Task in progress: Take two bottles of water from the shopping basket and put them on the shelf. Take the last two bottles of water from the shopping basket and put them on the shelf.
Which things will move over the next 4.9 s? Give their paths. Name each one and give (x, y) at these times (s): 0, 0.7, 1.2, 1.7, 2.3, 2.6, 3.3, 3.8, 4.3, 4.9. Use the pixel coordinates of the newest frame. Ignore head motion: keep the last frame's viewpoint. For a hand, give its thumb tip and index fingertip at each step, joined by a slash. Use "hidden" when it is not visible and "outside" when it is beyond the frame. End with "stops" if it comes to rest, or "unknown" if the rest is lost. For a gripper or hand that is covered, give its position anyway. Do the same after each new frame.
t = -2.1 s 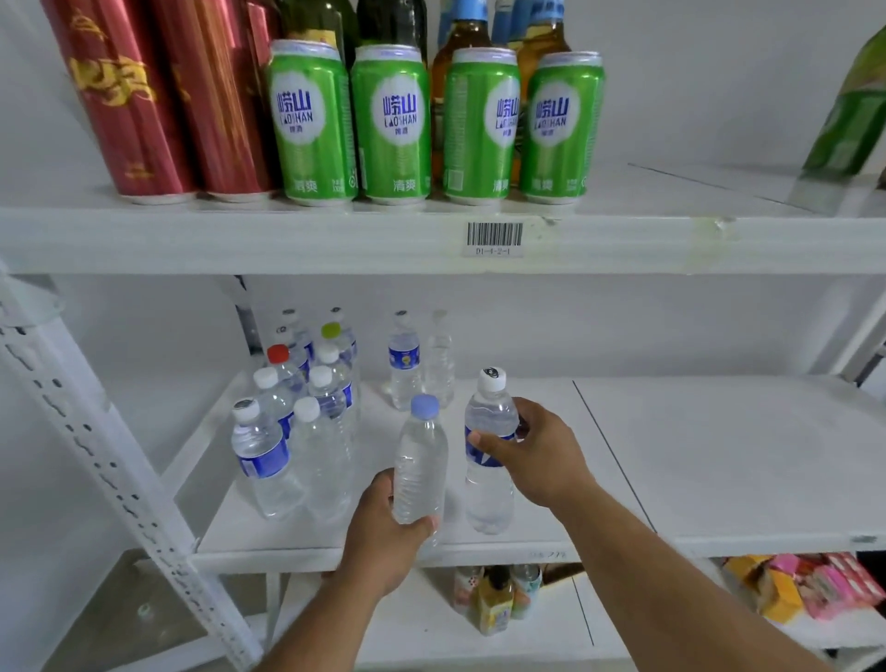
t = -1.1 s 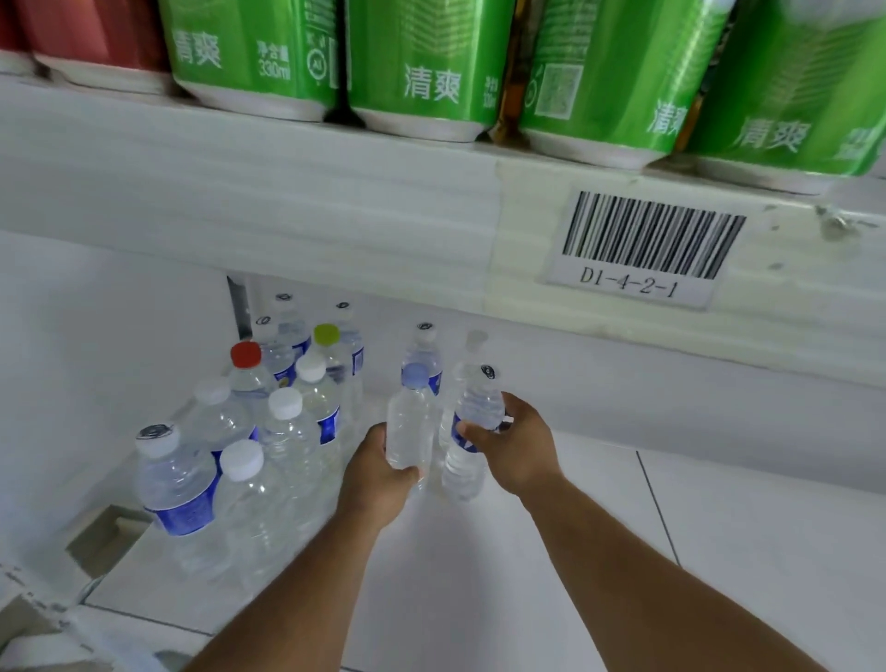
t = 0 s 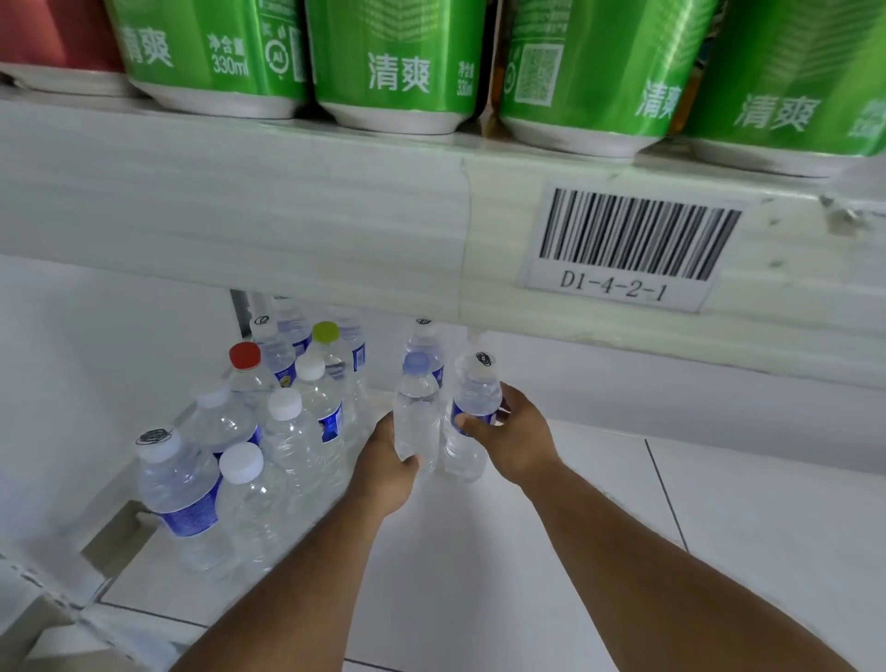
clear water bottle with blue cap: (417, 413) (420, 395) stops
left hand: (421, 458)/(403, 413) (386, 651)/(396, 551) outside outside outside outside outside outside outside outside
right hand: (459, 420)/(474, 396) (418, 666)/(470, 575) outside outside outside outside outside outside outside outside

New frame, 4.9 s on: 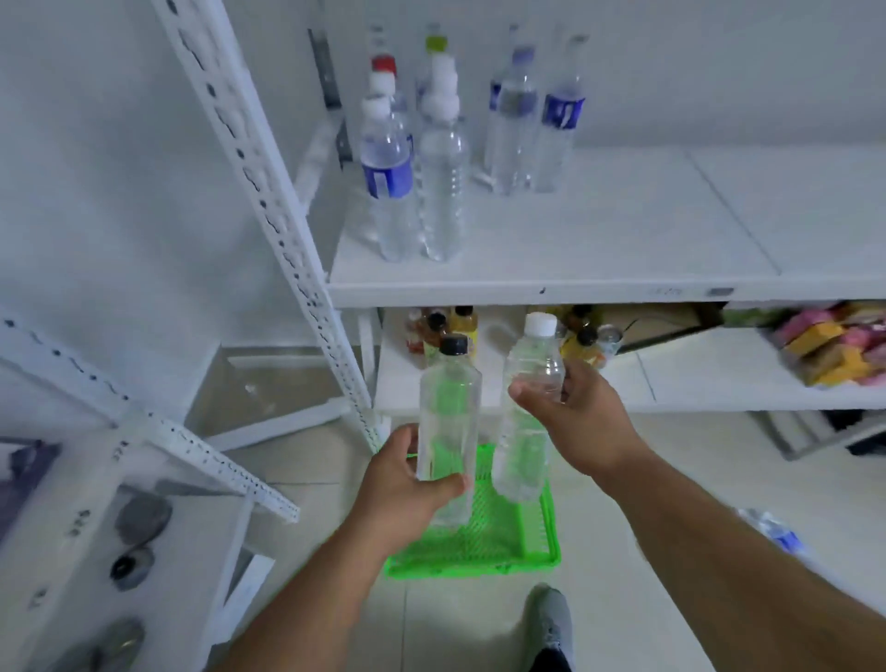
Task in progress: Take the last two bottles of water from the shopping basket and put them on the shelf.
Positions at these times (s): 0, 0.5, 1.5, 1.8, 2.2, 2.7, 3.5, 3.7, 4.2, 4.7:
clear water bottle with black cap: (448, 430) (516, 393) (593, 239) (563, 208) (538, 185) (514, 178) stops
clear water bottle with white cap: (529, 407) (672, 355) (699, 183) (651, 162) (608, 151) (577, 147) (577, 137) (578, 132) (573, 139) (570, 149)
left hand: (461, 485)/(443, 445) (547, 483)/(506, 411) (632, 282)/(599, 234) (597, 239)/(561, 200) (569, 207)/(537, 180) (541, 195)/(514, 168) (536, 189)/(510, 160) (536, 187)/(509, 160) (541, 195)/(513, 170) (595, 238)/(581, 200)
right hand: (514, 387)/(526, 374) (681, 315)/(686, 315) (720, 130)/(717, 126) (658, 118)/(667, 110) (610, 121)/(615, 108) (577, 125)/(583, 111) (578, 115)/(587, 93) (576, 113)/(595, 81) (579, 130)/(592, 107) (626, 216)/(653, 191)

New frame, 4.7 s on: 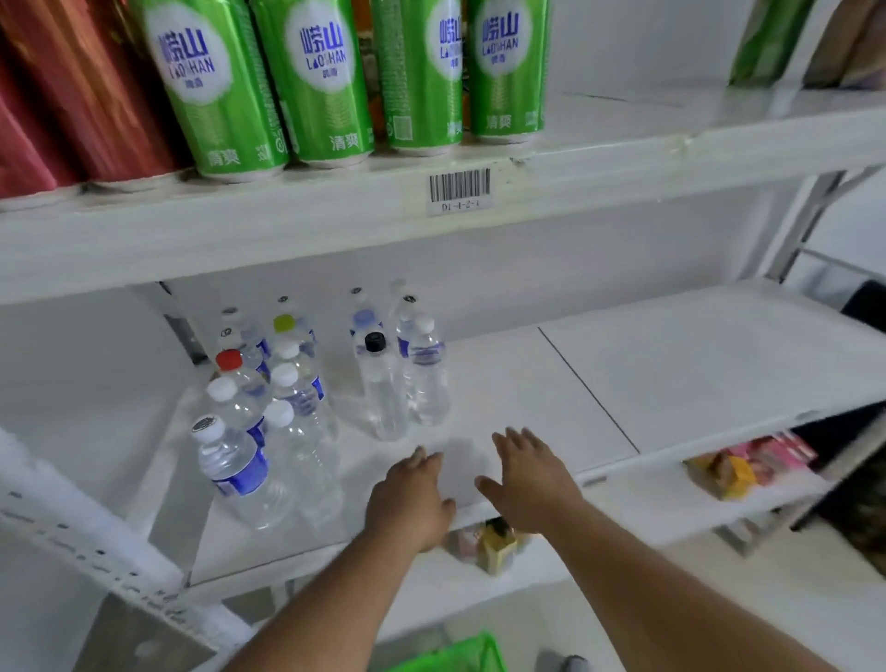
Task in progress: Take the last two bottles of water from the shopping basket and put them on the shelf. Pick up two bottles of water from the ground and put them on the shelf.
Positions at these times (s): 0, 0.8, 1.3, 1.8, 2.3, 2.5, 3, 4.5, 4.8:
water bottle with red cap and red label: hidden outside outside outside outside outside outside outside (749, 641)
left hand: (455, 491)/(438, 443) outside/(771, 669) outside outside/(849, 574) outside/(819, 556) outside/(827, 603) outside outside outside
right hand: (476, 469)/(499, 425) outside outside outside outside outside (799, 667)/(789, 657) outside (749, 637)/(735, 626)

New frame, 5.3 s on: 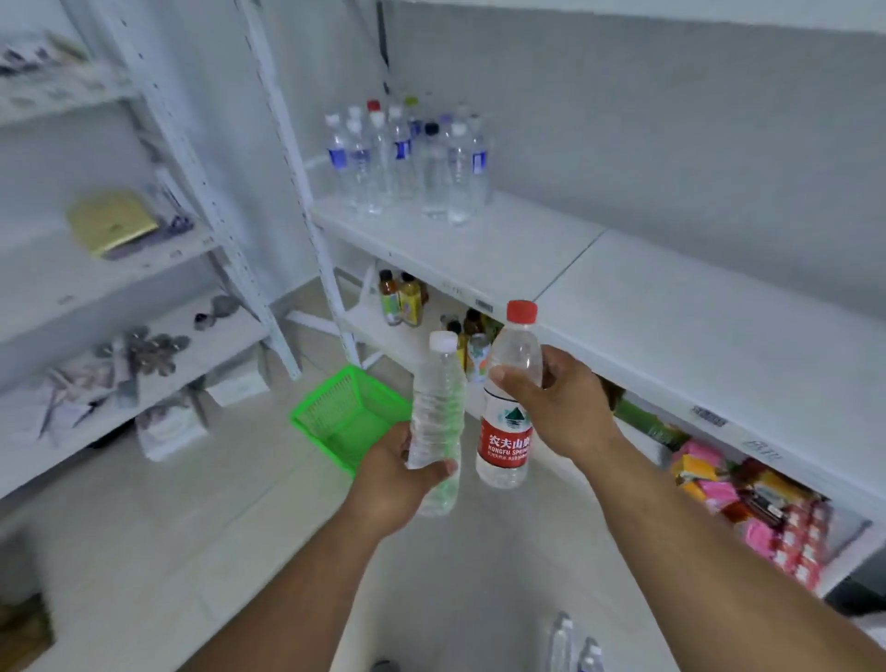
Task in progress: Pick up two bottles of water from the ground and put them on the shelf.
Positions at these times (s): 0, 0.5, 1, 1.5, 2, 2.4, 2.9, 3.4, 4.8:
clear water bottle with white cap: (438, 423) (341, 351) (283, 300) (330, 236) (363, 204) (374, 181) (399, 174) (415, 180) (413, 181)
water bottle with red cap and red label: (511, 395) (420, 316) (346, 269) (380, 213) (405, 193) (408, 177) (427, 186) (437, 181) (443, 189)
left hand: (452, 468)/(437, 439) (355, 393)/(340, 366) (292, 333)/(279, 308) (336, 261)/(328, 239) (365, 224)/(361, 209) (370, 203)/(370, 187) (395, 193)/(398, 183) (412, 199)/(415, 184) (379, 242)/(405, 226)
right hand: (495, 365)/(505, 356) (395, 283)/(410, 272) (315, 236)/(336, 233) (363, 185)/(377, 181) (391, 165)/(407, 161) (393, 153)/(413, 151) (411, 167)/(431, 163) (422, 169)/(437, 156) (387, 227)/(426, 228)

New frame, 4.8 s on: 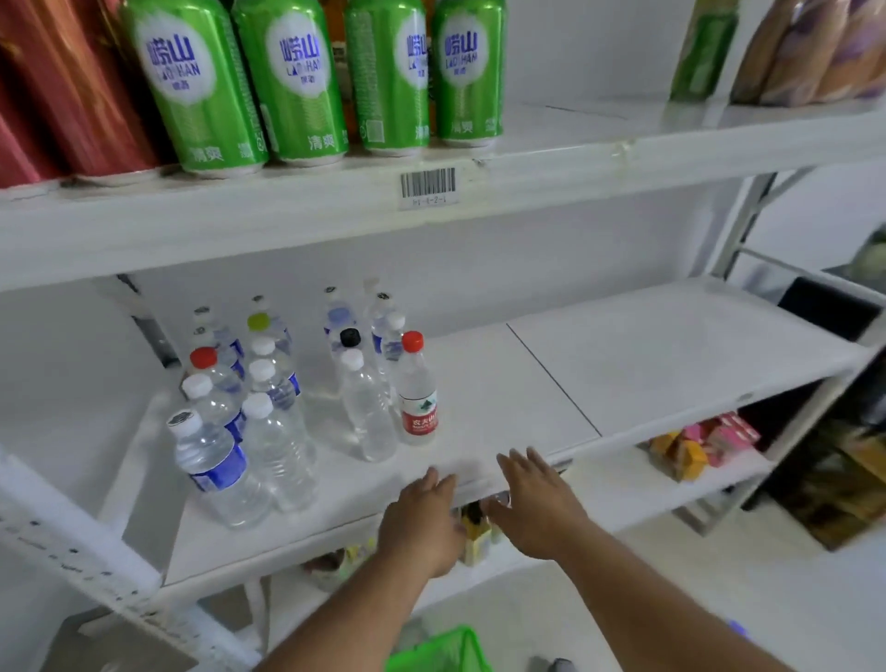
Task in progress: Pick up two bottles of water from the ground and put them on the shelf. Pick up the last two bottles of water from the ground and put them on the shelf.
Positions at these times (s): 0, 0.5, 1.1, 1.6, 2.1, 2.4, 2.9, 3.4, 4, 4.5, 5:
clear water bottle with white cap: hidden hidden (721, 659) (721, 659) (721, 659) (721, 659) (721, 659) (721, 659) (710, 670) (712, 658) (771, 596)
water bottle with blue label: (737, 629) (737, 629) (737, 629) (737, 629) (737, 629) (737, 629) (737, 629) (737, 629) (740, 652) (740, 631) (808, 524)
left hand: (464, 517)/(453, 466) (677, 646)/(660, 580) outside outside/(862, 558) outside/(840, 483) (865, 517)/(807, 491) (851, 592)/(803, 594) (749, 647)/(721, 658) (736, 665)/outside (737, 659)/(733, 669) (827, 597)/(809, 603)
right hand: (481, 489)/(502, 446) (708, 659)/(725, 600) outside outside outside outside (871, 555)/(838, 537) (744, 622)/(742, 611) (724, 645)/(728, 642) (729, 627)/(733, 624) (804, 526)/(781, 511)

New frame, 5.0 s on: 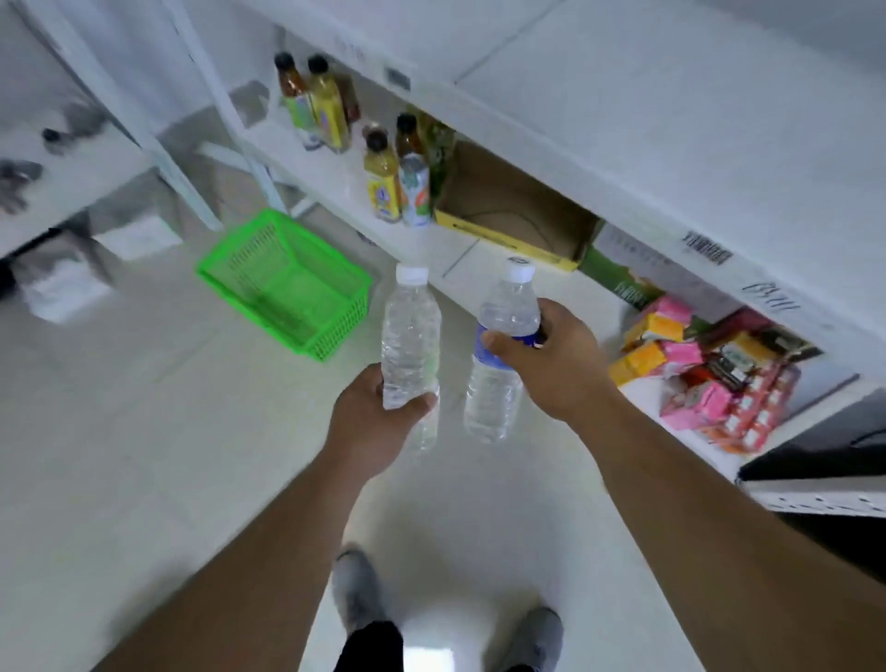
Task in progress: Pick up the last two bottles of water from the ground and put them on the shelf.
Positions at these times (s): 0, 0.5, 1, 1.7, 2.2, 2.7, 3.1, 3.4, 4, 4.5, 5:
clear water bottle with white cap: (411, 356) (81, 126) outside outside outside outside outside outside outside outside outside
water bottle with blue label: (503, 349) outside outside outside outside outside outside outside outside outside outside
left hand: (430, 398)/(415, 383) (65, 193)/(36, 148) outside outside outside outside outside outside outside outside outside
right hand: (491, 338)/(504, 318) outside outside outside outside outside outside outside outside outside outside

